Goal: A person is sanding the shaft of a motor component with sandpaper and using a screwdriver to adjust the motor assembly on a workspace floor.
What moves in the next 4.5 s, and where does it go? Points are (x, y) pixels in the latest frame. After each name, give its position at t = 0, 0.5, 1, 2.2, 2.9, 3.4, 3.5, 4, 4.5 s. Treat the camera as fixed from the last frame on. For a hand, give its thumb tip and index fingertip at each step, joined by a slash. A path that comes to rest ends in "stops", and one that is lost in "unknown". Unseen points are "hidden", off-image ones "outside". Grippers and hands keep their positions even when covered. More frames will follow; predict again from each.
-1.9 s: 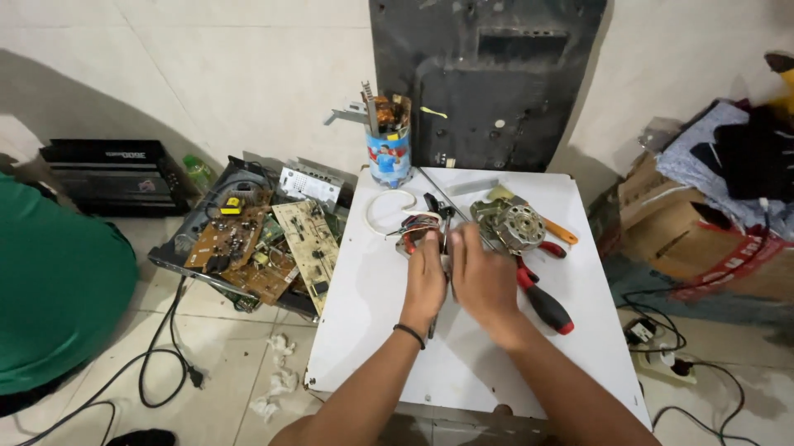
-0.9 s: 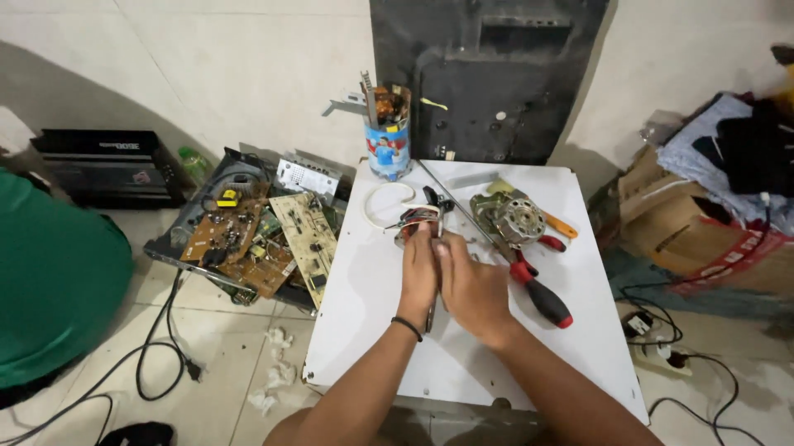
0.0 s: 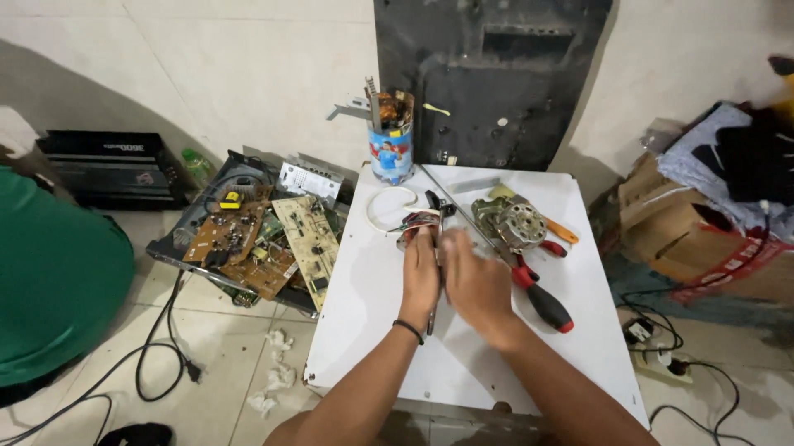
metal motor rotor with shaft: (439, 256) (433, 254) (439, 244) (433, 234) (443, 229) (451, 233) (453, 234) (430, 245) (437, 248)
folded reddish-brown sandpaper: (444, 251) (473, 256) (471, 257) (470, 256) (481, 242) (482, 234) (484, 233) (462, 269) (461, 259)
left hand: (423, 232)/(447, 243) (414, 223)/(443, 237) (419, 226)/(437, 223) (454, 236)/(441, 209) (446, 237)/(434, 210) (461, 248)/(447, 207) (462, 250)/(449, 208) (404, 218)/(436, 229) (433, 233)/(448, 237)
right hand: (444, 247)/(453, 237) (481, 228)/(482, 230) (479, 226)/(472, 237) (477, 228)/(472, 244) (480, 237)/(480, 234) (487, 229)/(490, 232) (490, 226)/(493, 229) (461, 236)/(458, 267) (465, 228)/(470, 232)

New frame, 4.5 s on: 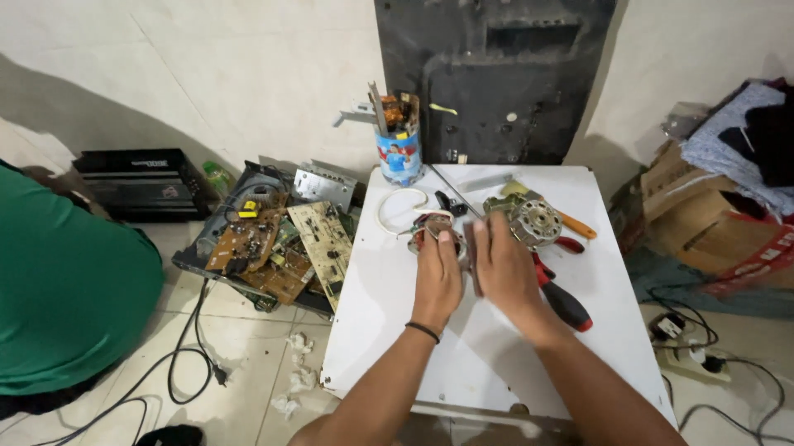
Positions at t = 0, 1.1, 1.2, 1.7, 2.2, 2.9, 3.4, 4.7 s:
metal motor rotor with shaft: (447, 247) (446, 247) (450, 250) (455, 254) (447, 249) (453, 219) (447, 221) (453, 230)
folded reddish-brown sandpaper: (473, 256) (462, 262) (467, 250) (504, 244) (496, 232) (485, 212) (470, 235) (465, 228)
left hand: (442, 232)/(458, 235) (438, 234)/(450, 230) (440, 235)/(446, 227) (447, 230)/(458, 228) (429, 222)/(446, 224) (433, 203)/(456, 202) (430, 202)/(451, 203) (458, 224)/(457, 225)
right hand: (475, 226)/(481, 229) (456, 240)/(459, 237) (467, 224)/(473, 225) (504, 210)/(497, 226) (500, 221)/(482, 207) (485, 217)/(484, 206) (484, 228)/(476, 219) (473, 243)/(465, 207)

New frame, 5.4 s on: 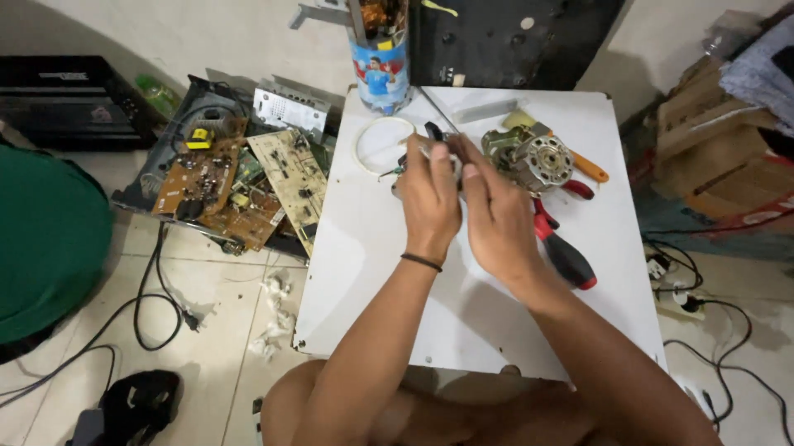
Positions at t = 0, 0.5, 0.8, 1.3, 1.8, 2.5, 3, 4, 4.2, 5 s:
folded reddish-brown sandpaper: (458, 154) (455, 157) (450, 157) (449, 160) (445, 168) (450, 154) (451, 160) (447, 163) (447, 154) (446, 161)
left hand: (435, 146)/(443, 152) (424, 146)/(438, 152) (418, 144)/(437, 153) (415, 138)/(438, 149) (408, 142)/(431, 146) (417, 141)/(434, 149) (419, 140)/(435, 141) (414, 137)/(432, 139) (421, 138)/(416, 127) (406, 136)/(429, 136)
right hand: (468, 177)/(460, 141) (463, 176)/(455, 139) (459, 178)/(452, 139) (455, 180)/(452, 136) (451, 192)/(445, 149) (456, 174)/(447, 136) (455, 181)/(450, 146) (451, 183)/(449, 140) (452, 168)/(446, 132) (453, 181)/(445, 148)

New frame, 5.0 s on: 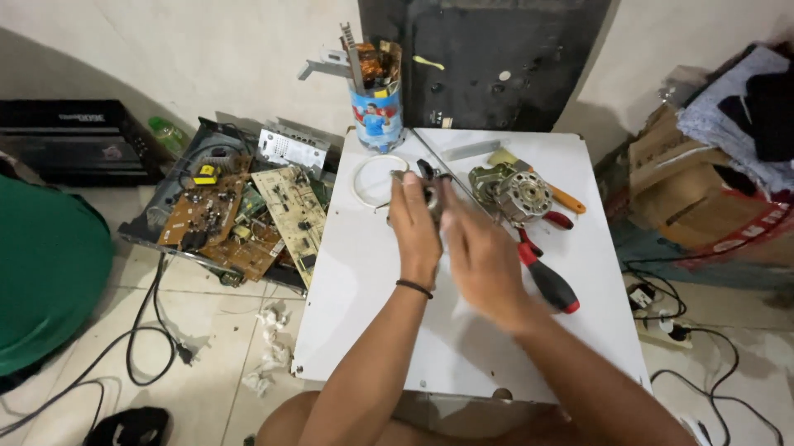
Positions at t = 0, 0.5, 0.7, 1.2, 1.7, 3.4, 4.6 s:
metal motor rotor with shaft: (428, 197) (434, 203) (425, 204) (432, 199) (432, 198) (429, 197) (433, 213)
folded reddish-brown sandpaper: (440, 201) (446, 195) (477, 193) (472, 187) (486, 182) hidden (442, 204)
left hand: (404, 178)/(426, 177) (413, 178)/(420, 166) (398, 172)/(419, 185) (409, 161)/(431, 182) (403, 162)/(441, 182) (432, 196)/(447, 199) (425, 198)/(442, 214)
right hand: (447, 219)/(439, 189) (451, 194)/(436, 177) (491, 193)/(474, 176) (480, 196)/(473, 177) (488, 199)/(490, 164) unknown

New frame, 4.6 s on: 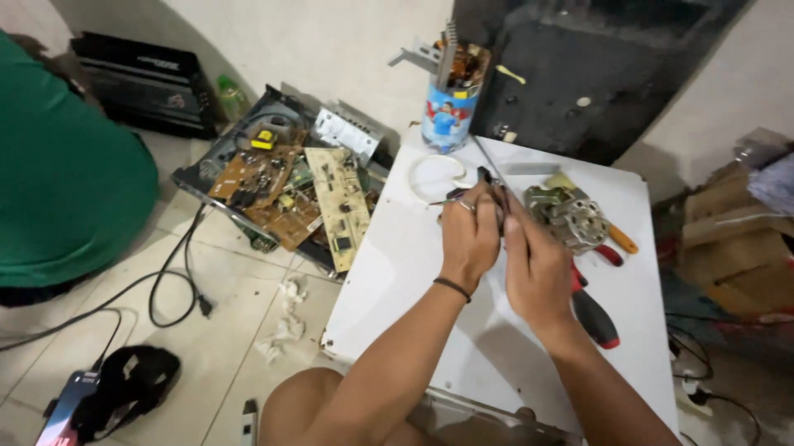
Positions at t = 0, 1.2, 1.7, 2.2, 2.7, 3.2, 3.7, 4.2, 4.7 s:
folded reddish-brown sandpaper: (502, 204) (501, 202) (502, 196) (512, 194) (515, 201) (531, 193) (496, 205) stops
left hand: (485, 196)/(496, 214) (480, 194)/(496, 212) (480, 194)/(497, 207) (484, 192)/(502, 213) (483, 184)/(504, 202) (476, 169)/(495, 192) (481, 187)/(497, 196) (484, 190)/(494, 212) (481, 189)/(493, 214)
right hand: (504, 226)/(499, 199) (504, 227)/(496, 198) (503, 219)/(496, 195) (521, 206)/(516, 177) (523, 209)/(519, 191) (528, 212)/(540, 180) (501, 227)/(511, 182) (504, 226)/(500, 187) (504, 226)/(496, 188)

